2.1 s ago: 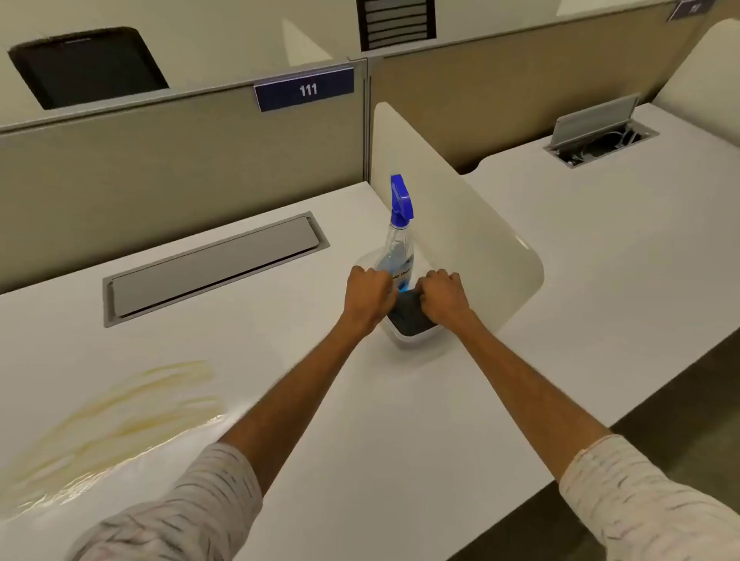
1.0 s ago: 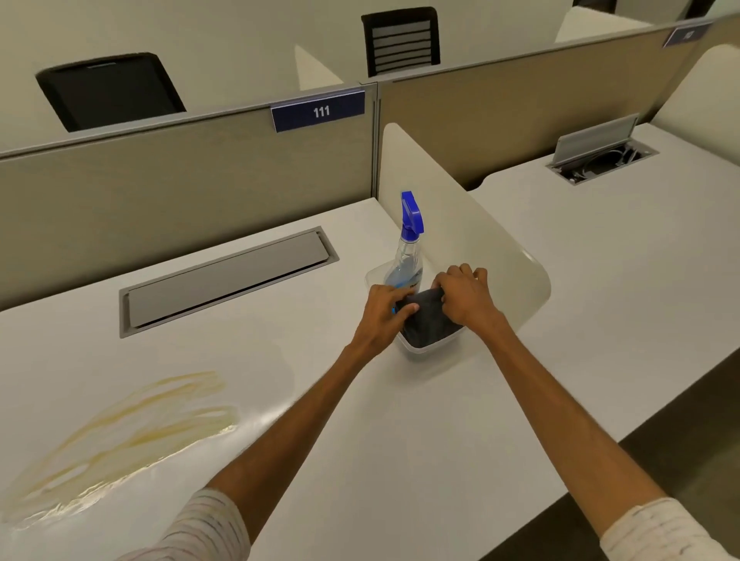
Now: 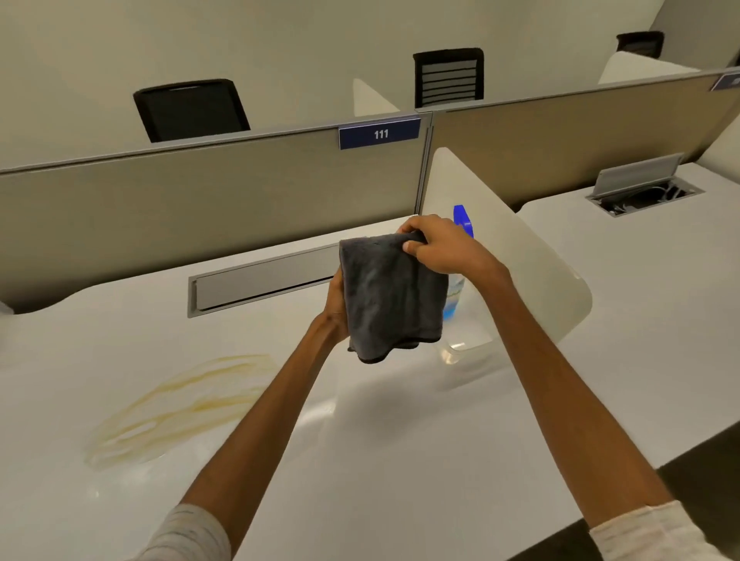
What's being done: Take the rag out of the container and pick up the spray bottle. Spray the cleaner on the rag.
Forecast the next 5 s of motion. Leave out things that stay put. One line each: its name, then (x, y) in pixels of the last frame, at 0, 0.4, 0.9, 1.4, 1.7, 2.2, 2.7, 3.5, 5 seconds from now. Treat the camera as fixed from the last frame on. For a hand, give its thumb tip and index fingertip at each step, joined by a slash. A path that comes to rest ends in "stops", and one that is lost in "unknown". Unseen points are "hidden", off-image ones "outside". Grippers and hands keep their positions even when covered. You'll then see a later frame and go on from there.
dark gray rag: (392, 295) (382, 313) (375, 301) (372, 298) (372, 302) (350, 298) (341, 297) (338, 287) (381, 291)
spray bottle with blue nozzle: (458, 275) (458, 275) (458, 275) (447, 268) (445, 250) (390, 335) (385, 372) (403, 394) (473, 300)
left hand: (355, 261)/(381, 271) (373, 302)/(378, 302) (361, 291)/(368, 292) (360, 289)/(366, 288) (360, 293)/(365, 292) (335, 291)/(345, 290) (324, 294)/(331, 294) (316, 289)/(326, 281) (362, 287)/(370, 281)
right hand: (404, 243)/(400, 234) (383, 258)/(388, 250) (447, 243)/(484, 245) (441, 237)/(457, 232) (434, 217)/(450, 211) (386, 262)/(389, 251) (357, 295)/(361, 309) (359, 297)/(372, 323) (496, 201)/(471, 228)

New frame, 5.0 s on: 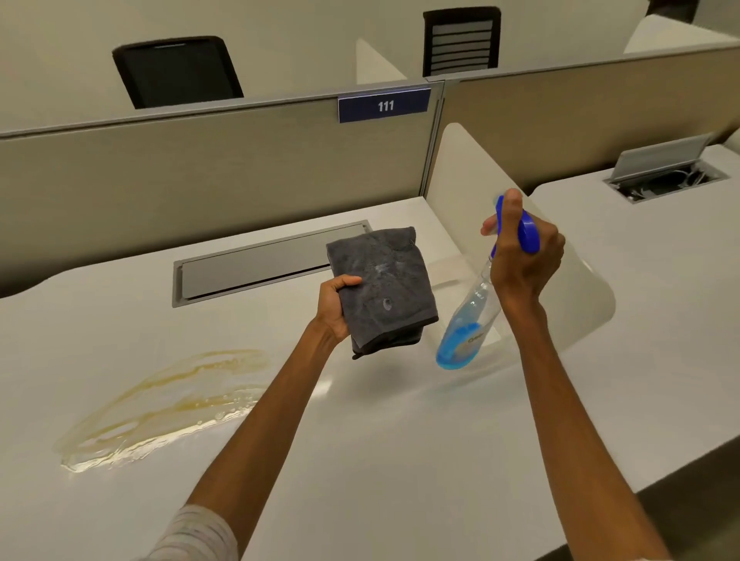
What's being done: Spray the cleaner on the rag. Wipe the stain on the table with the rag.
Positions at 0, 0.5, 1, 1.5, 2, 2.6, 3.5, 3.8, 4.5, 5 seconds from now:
dark gray rag: (383, 288) (374, 305) (381, 321) (384, 334) (321, 359) (191, 415) (238, 402) (238, 399) (264, 351) (143, 384)
spray bottle with blue nozzle: (482, 298) (515, 317) (508, 356) (510, 368) (510, 368) (510, 368) (510, 368) (510, 368) hidden hidden
left hand: (362, 284)/(371, 276) (354, 300)/(363, 292) (360, 315)/(369, 307) (364, 327)/(372, 317) (292, 355)/(312, 342) (147, 414)/(161, 399) (97, 498)/(47, 493) (92, 505)/(47, 493) (89, 506)/(49, 490) (85, 508)/(47, 491)
right hand: (523, 197)/(488, 224) (570, 223)/(528, 246) (556, 299)/(529, 313) (538, 333)/(608, 329) (351, 335)/(372, 319) (204, 387)/(203, 389) (183, 427)/(211, 385) (205, 400)/(230, 364) (229, 346)/(263, 323) (94, 402)/(113, 365)

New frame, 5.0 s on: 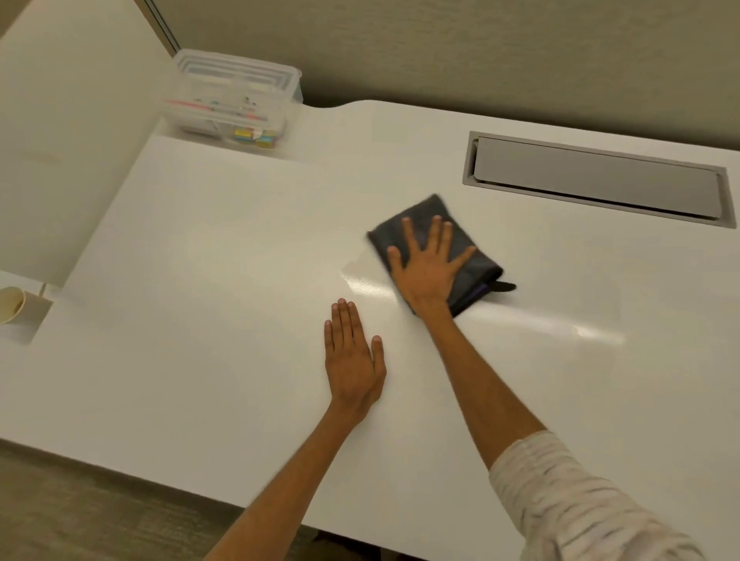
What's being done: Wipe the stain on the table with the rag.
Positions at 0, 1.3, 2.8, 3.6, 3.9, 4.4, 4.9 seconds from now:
dark gray rag: (435, 254) (416, 304) (556, 327) (548, 313) (443, 342) (489, 280) (538, 287)
right hand: (394, 250)/(413, 222) (378, 299)/(394, 268) (526, 296)/(555, 281) (518, 283)/(546, 268) (409, 326)/(431, 298) (455, 264)/(473, 242) (511, 257)/(538, 245)

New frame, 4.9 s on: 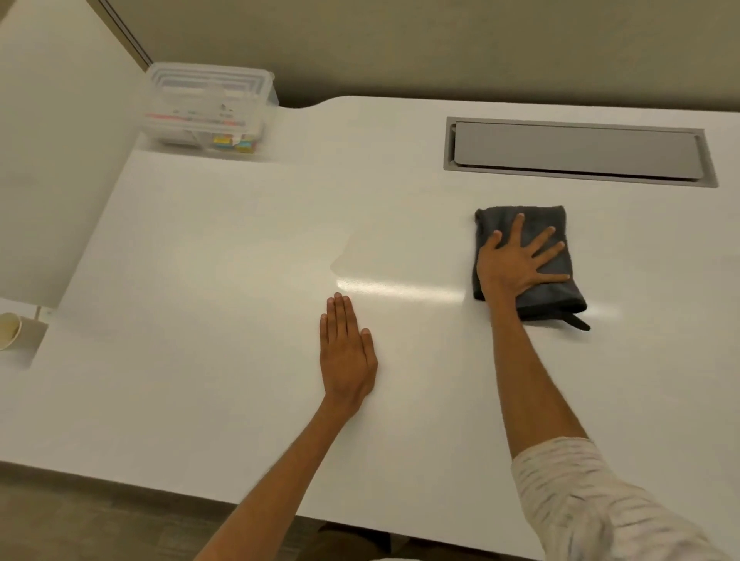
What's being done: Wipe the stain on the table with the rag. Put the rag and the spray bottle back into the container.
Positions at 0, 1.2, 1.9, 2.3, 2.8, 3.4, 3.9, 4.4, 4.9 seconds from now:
dark gray rag: (526, 263) (413, 282) (482, 332) (480, 345) (482, 356) (573, 332) outside outside outside
left hand: (358, 331)/(340, 300) (360, 329)/(339, 300) (364, 327)/(340, 299) (455, 336)/(435, 317) (464, 332)/(447, 308) (527, 270)/(560, 258) (664, 298)/(712, 228) outside outside
right hand: (497, 235)/(523, 221) (373, 267)/(398, 242) (448, 312)/(481, 288) (502, 327)/(533, 315) (496, 348)/(547, 317) (615, 343)/(640, 280) outside outside outside

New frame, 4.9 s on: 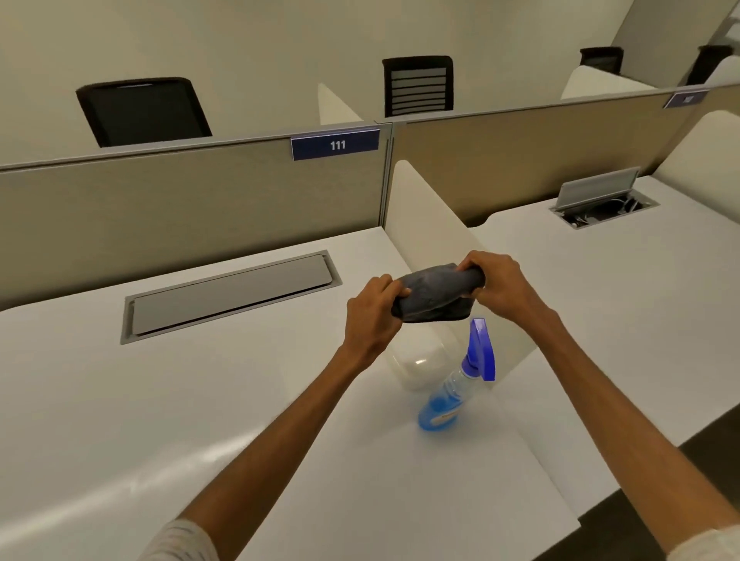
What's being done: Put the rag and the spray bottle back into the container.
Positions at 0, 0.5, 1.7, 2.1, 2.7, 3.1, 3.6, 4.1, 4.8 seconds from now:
dark gray rag: (436, 293) (428, 329) (417, 342) stops
spray bottle with blue nozzle: (458, 384) (458, 384) (458, 384) (458, 384) (460, 380) (464, 367) (440, 252) (410, 267) (404, 278)
left hand: (403, 305)/(402, 292) (411, 358)/(412, 342) (411, 354)/(411, 347) (380, 356)/(365, 332) (363, 392)/(339, 365) stops
right hand: (466, 291)/(463, 273) (449, 322)/(458, 317) (436, 353)/(423, 342) (472, 348)/(460, 333) (446, 387)/(463, 334) (457, 339)/(464, 315) (433, 208)/(445, 187) (403, 236)/(417, 220) (394, 249)/(407, 238)

